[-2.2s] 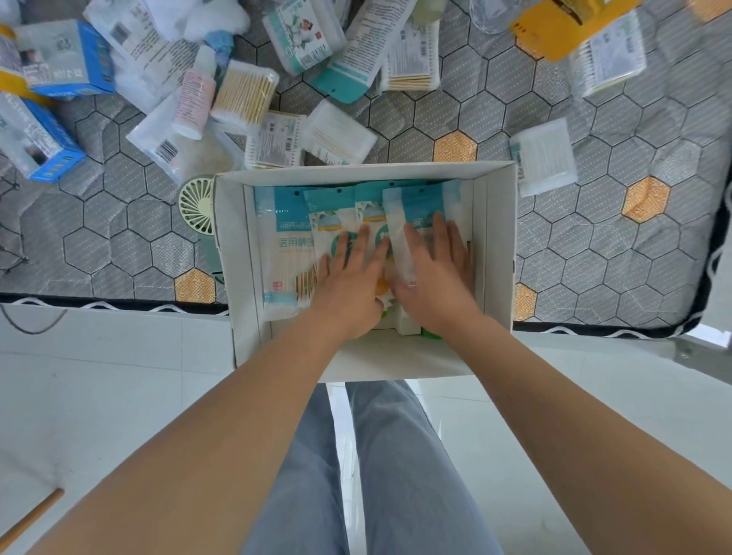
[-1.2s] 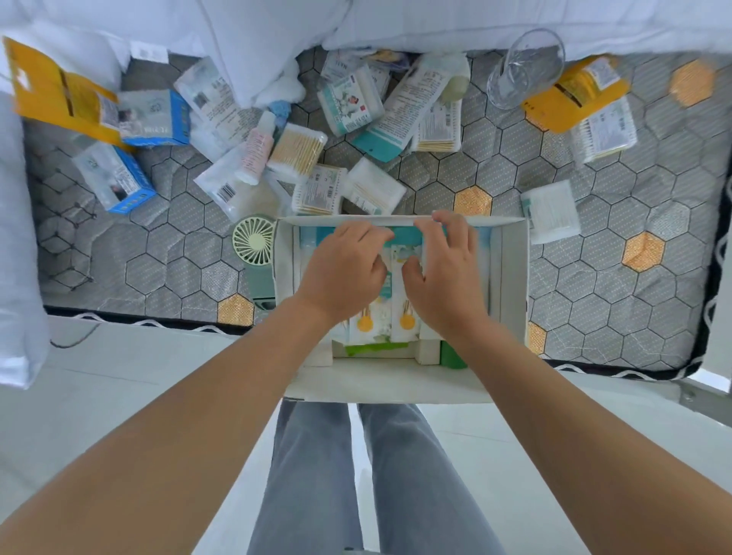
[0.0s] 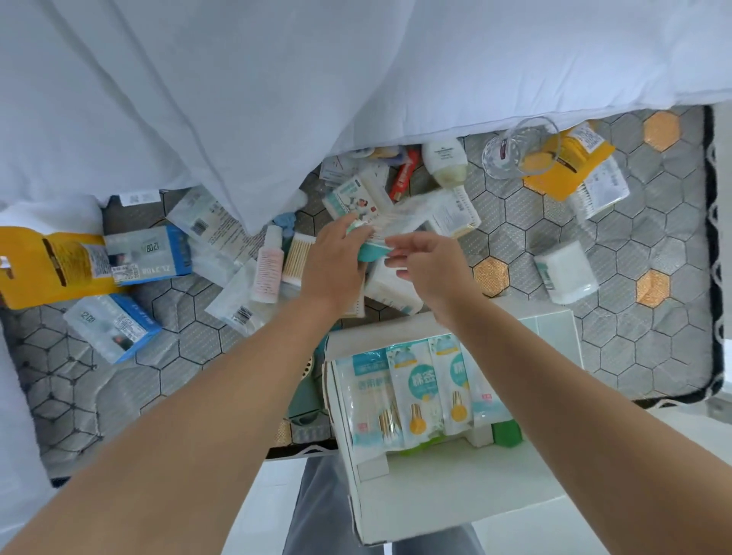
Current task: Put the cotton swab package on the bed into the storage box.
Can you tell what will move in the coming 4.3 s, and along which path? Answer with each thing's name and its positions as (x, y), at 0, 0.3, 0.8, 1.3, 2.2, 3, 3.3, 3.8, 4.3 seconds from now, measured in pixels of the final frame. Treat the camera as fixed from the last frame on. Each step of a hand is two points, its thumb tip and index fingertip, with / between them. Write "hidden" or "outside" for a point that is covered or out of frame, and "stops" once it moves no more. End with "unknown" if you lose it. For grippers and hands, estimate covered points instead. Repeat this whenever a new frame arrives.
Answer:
teal-topped cotton swab pouch: (395, 229) (359, 251) (298, 272) (305, 271) (257, 263) (276, 300) (275, 300) (294, 297) (302, 294)
teal-topped cotton swab pouch: (212, 227) (212, 227) (212, 227) (217, 217) (203, 317) (220, 366) (220, 320) (241, 308) (248, 304)
blue-topped cotton swab pouch: (209, 263) (209, 263) (209, 263) (195, 243) (144, 288) (194, 316) (207, 306) (232, 335) hidden
blue-topped cotton swab pouch: (246, 307) (246, 307) (246, 307) (246, 307) hidden hidden hidden (229, 303) (236, 303)
left hand: (361, 251)/(367, 220) (323, 259)/(335, 242) (230, 255)/(218, 271) (238, 228)/(217, 243) (208, 323)/(195, 294) (238, 335)/(235, 317) (223, 286)/(234, 280) (227, 305)/(214, 310) (254, 314)/(255, 313)
right hand: (410, 261)/(384, 240) (370, 250)/(371, 245) (314, 274)/(318, 283) (315, 275)/(316, 280) (247, 282)/(247, 274) (254, 315)/(273, 281) (253, 324)/(253, 307) (270, 319)/(278, 298) (280, 308)/(287, 292)

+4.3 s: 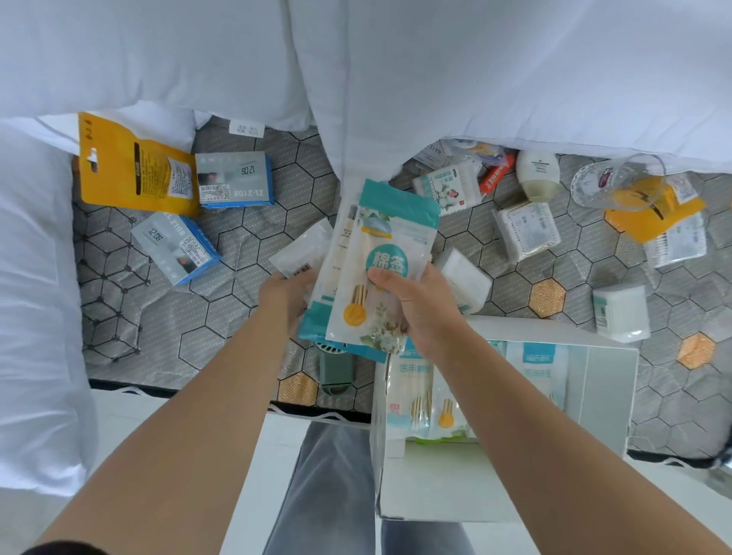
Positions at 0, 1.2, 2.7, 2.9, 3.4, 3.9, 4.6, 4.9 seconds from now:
teal-topped cotton swab pouch: (384, 266) (562, 367) (522, 411) (533, 407) (538, 420) (527, 422) (592, 443) (594, 458)
teal-topped cotton swab pouch: (335, 261) (528, 379) (484, 404) (494, 399) (494, 409) (498, 395) (571, 445) (591, 481)
blue-topped cotton swab pouch: hidden (500, 372) (467, 411) (479, 436) (485, 481) (465, 430) (496, 435) (513, 456)
blue-topped cotton swab pouch: (304, 257) (470, 475) (490, 471) (485, 445) (489, 473) (547, 523) stops
left hand: (319, 273)/(316, 273) (416, 373)/(442, 370) (411, 437)/(406, 375) (442, 453)/(457, 396) (451, 447)/(437, 416) (493, 429)/(476, 408) (480, 440)/(489, 414) (478, 476)/(500, 445)
right hand: (365, 274)/(375, 260) (551, 399)/(532, 362) (508, 420)/(504, 408) (520, 416)/(517, 406) (524, 428)/(518, 414) (513, 432)/(513, 419) (593, 457)/(561, 428) (633, 499)/(554, 436)

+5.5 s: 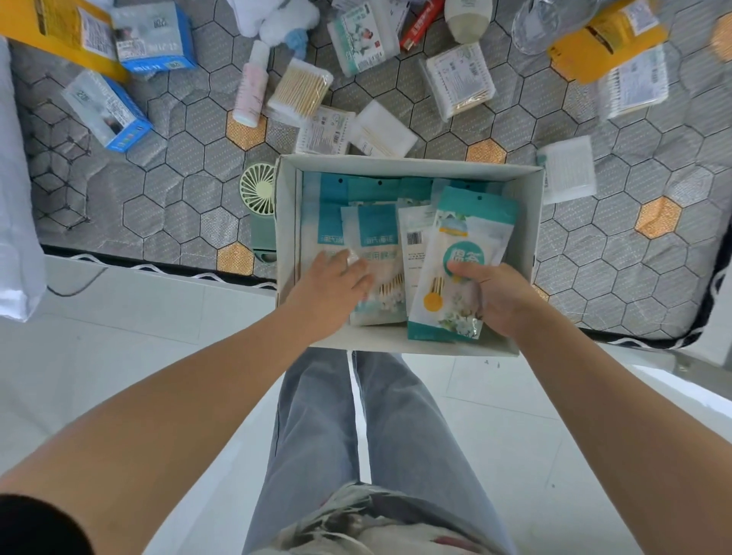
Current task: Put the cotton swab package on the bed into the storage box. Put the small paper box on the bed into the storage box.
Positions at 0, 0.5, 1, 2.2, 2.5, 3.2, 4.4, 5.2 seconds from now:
teal-topped cotton swab pouch: (462, 263) (450, 259) (502, 276) (480, 265) (493, 252) (468, 267) stops
teal-topped cotton swab pouch: (414, 257) (389, 270) (406, 247) (411, 260) (406, 288) stops
blue-topped cotton swab pouch: (375, 263) (358, 256) stops
blue and grey small paper box: (106, 111) (106, 111) (106, 111) (106, 111) (106, 111) (106, 111) (106, 111) (131, 105)
left hand: (344, 293)/(373, 263) (366, 215)/(381, 276) (387, 244)/(398, 227) (411, 276)/(398, 231) (413, 295)/(409, 237) (387, 297)/(408, 254) (135, 132)/(120, 113) (158, 120)/(108, 109)
right hand: (441, 267)/(442, 263) (432, 287)/(427, 273) (462, 277)/(459, 261) (470, 283)/(494, 246) (423, 299)/(429, 246) (419, 299)/(440, 232) (153, 113)/(156, 94) (148, 101)/(165, 99)

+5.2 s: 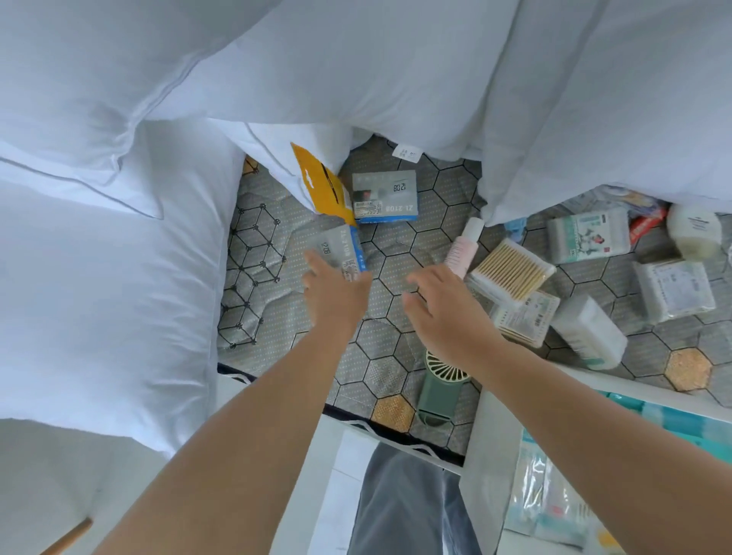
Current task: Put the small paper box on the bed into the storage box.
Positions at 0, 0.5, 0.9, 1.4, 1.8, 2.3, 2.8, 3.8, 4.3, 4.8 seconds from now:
blue and grey small paper box: (340, 252) (434, 261) (452, 269) (511, 278) (609, 350) outside (718, 516) (685, 504) (651, 468) (624, 444)
blue and grey small paper box: (384, 196) (384, 196) (401, 192) (437, 260) (525, 328) (631, 453) (655, 483) (647, 496) (607, 459) (563, 423)
left hand: (368, 274)/(317, 251) (459, 294)/(410, 240) (395, 214)/(380, 167) (444, 256)/(437, 260) (532, 331)/(534, 318) (645, 460)/(638, 439) (666, 486)/(686, 481) (630, 482)/(643, 481) (597, 462)/(596, 445) (545, 441)/(537, 381)
right hand: (404, 287)/(404, 275) (432, 262)/(444, 244) (455, 264)/(458, 253) (518, 276)/(514, 252) (618, 351)/(622, 328) outside outside/(719, 447) (724, 499)/(710, 447) (664, 471)/(650, 455) (638, 441)/(625, 419)

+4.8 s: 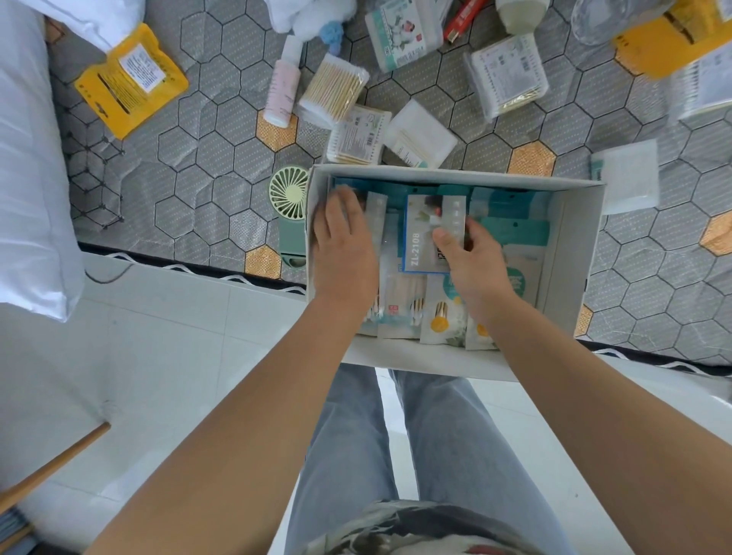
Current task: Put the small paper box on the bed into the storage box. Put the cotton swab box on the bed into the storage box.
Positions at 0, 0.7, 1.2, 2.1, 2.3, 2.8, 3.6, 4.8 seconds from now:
blue and grey small paper box: (435, 233) (420, 217) (412, 214) (416, 218) stops
white and teal cotton swab box: (404, 32) (404, 32) (404, 32) (404, 32) (404, 32) (414, 26) (504, 115) (571, 223)
white and teal cotton swab box: (420, 136) (420, 136) (420, 136) (420, 136) (420, 136) (420, 136) (422, 140) (501, 206)
left hand: (358, 243)/(339, 185) (372, 229)/(370, 188) (373, 257)/(392, 195) (393, 141)/(401, 116) (403, 66)/(406, 40) (405, 75)/outside (410, 158)/(416, 87) (531, 212)/(505, 176)
right hand: (437, 224)/(440, 213) (428, 208)/(437, 198) (424, 205)/(434, 206) (460, 145)/(455, 120) (468, 103)/(465, 84) (455, 43)/(455, 30) (510, 91)/(541, 81) (590, 197)/(588, 192)

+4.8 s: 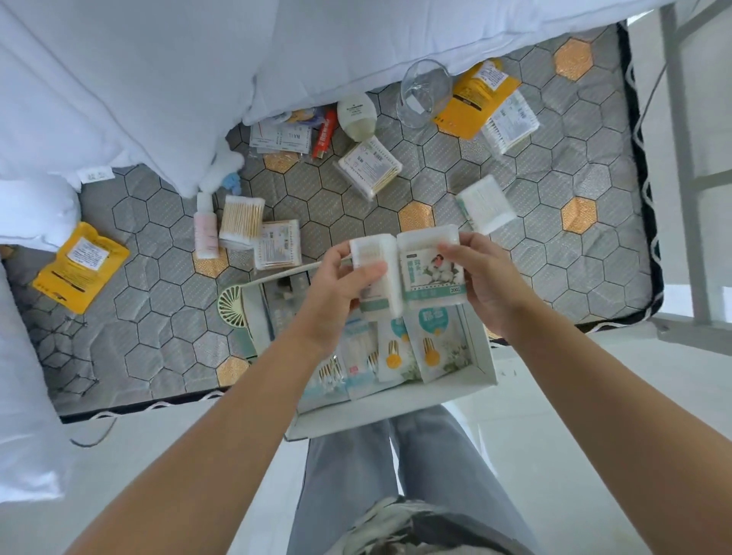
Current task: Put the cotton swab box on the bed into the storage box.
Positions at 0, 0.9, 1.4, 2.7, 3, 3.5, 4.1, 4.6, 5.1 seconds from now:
white and teal cotton swab box: (432, 267) (423, 283) (420, 265) stops
clear pack of wooden swabs: (368, 167) (368, 167) (368, 167) (368, 167) (376, 165) (355, 186) (310, 201) (308, 193) (343, 296)
clear pack of wooden swabs: (241, 221) (241, 221) (241, 221) (241, 221) (241, 221) (241, 221) (251, 212) (261, 196) (295, 293)
left hand: (392, 275)/(375, 251) (386, 301)/(374, 253) (378, 317)/(379, 280) (387, 200)/(370, 151) (374, 194)/(364, 140) (348, 193)/(356, 172) (263, 222)/(236, 192) (265, 175)/(274, 182) (324, 288)/(325, 281)
right hand: (435, 246)/(434, 242) (430, 266)/(443, 246) (426, 300)/(424, 260) (449, 205)/(452, 185) (425, 190)/(429, 174) (367, 183)/(362, 165) (319, 201)/(334, 200) (328, 207)/(324, 188) (352, 326)/(344, 287)

